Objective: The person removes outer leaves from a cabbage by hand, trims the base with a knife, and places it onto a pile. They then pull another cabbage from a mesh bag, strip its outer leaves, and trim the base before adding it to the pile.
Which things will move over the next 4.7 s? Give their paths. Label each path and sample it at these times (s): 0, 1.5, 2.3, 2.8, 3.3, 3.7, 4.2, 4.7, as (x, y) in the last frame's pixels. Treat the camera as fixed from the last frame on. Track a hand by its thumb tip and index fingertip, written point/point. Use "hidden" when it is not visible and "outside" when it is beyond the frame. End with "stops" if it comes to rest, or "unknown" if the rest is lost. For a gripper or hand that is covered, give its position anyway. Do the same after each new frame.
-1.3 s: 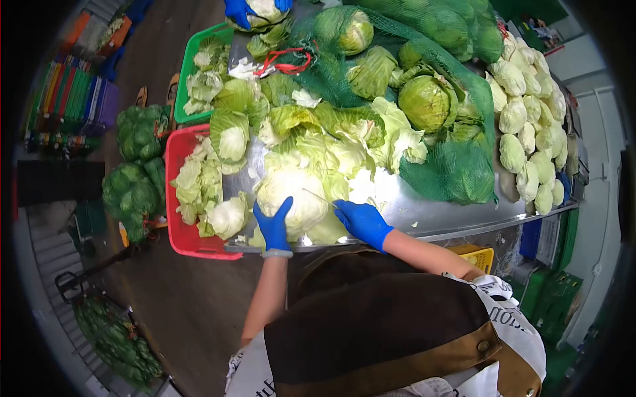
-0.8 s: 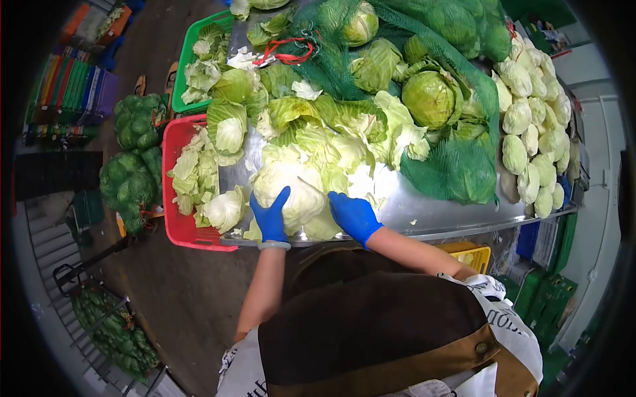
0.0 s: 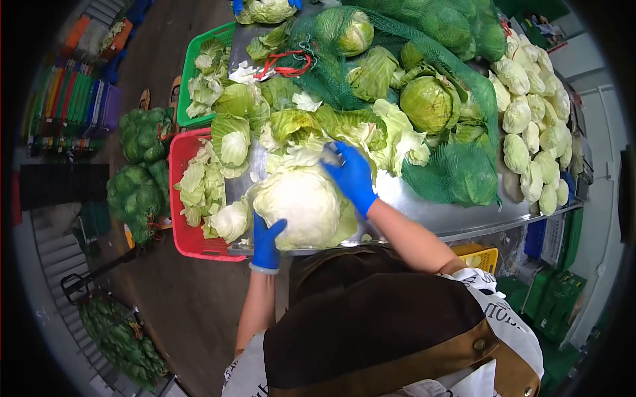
small knife: (331, 156) (341, 191) (314, 179) (299, 173) (310, 167) (316, 160) (324, 151) (341, 173)
left hand: (285, 224)/(267, 199) (286, 205)/(271, 197) (289, 203)/(268, 199) (301, 206)/(269, 200) (293, 211)/(269, 200) (270, 232)/(272, 212) (279, 237)/(275, 203) (276, 212)/(270, 189)
right hand: (323, 165)/(333, 147) (343, 201)/(342, 190) (347, 194)/(346, 189) (312, 187)/(314, 175) (314, 174)/(312, 168) (343, 158)/(343, 156) (331, 168)/(339, 155) (349, 187)/(345, 169)

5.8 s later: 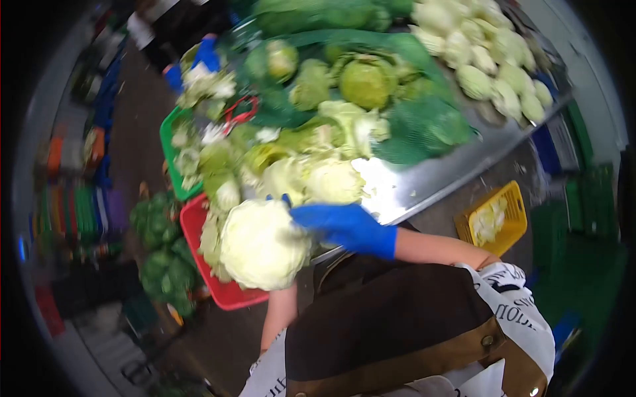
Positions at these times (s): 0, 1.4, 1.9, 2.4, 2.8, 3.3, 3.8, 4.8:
green leafy cabbage: (367, 81) (367, 81) (367, 81) (367, 81) (367, 83) (369, 89) (301, 163) (270, 229)
small knife: hidden hidden (443, 72) (367, 181) (381, 79) (389, 63) (324, 165) (265, 232)
heap of pale cabbage leaves: (313, 181) (307, 187) (304, 204) (233, 237) (221, 240) stops
left hand: (259, 219)/(277, 203) (387, 150)/(384, 150) (355, 197)/(341, 177) (262, 233)/(249, 217) (233, 189)/(224, 180) (349, 78)/(341, 85) (279, 172)/(280, 166) (278, 238)/(258, 234)
right hand: (316, 238)/(297, 216) (529, 77)/(524, 74) (433, 71)/(427, 68) (357, 198)/(350, 193) (377, 101)/(375, 84) (387, 81)/(388, 65) (322, 154)/(314, 135) (274, 235)/(264, 229)

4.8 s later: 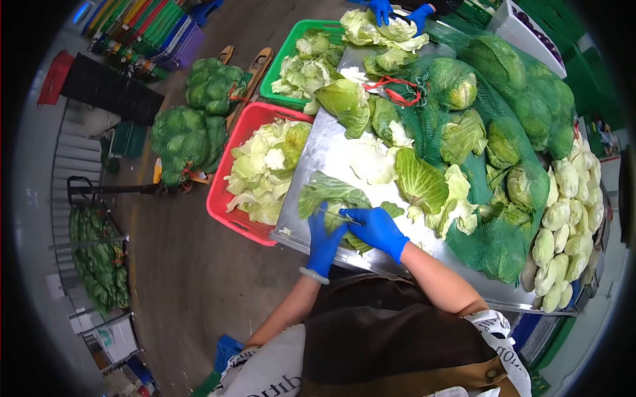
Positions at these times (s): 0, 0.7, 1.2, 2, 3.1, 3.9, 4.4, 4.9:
green leafy cabbage: (338, 210) (356, 204) (377, 210) (368, 208) (355, 184) (350, 220) stops
small knife: (343, 216) (380, 208) (392, 165) (391, 210) (387, 184) stops
bunch of green outer leaves with stem: hidden hidden hidden (401, 182) (394, 166) (401, 134) (390, 138) (390, 138)
left hand: (345, 228)/(327, 206) (358, 213)/(345, 186) (392, 225)/(373, 176) (383, 208)/(363, 169) (370, 163)/(360, 159) (345, 216)/(335, 195) (354, 222)/(333, 199) (349, 225)/(348, 191)
right hand: (349, 227)/(344, 213) (376, 217)/(382, 212) (397, 182)/(401, 167) (394, 231)/(394, 222) (390, 201)/(391, 195) (405, 185)/(408, 184) (389, 202)/(387, 193) (404, 204)/(407, 193)

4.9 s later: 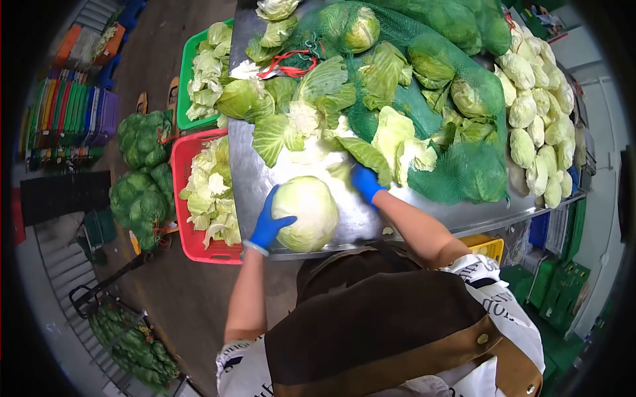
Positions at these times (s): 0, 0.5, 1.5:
green leafy cabbage: (304, 213) (303, 195) (313, 212)
left hand: (297, 221)/(284, 187) (290, 204)/(266, 193) (311, 209)/(280, 193)
right hand: (347, 172)/(346, 159) (317, 188)/(319, 166) (322, 193)/(315, 180)

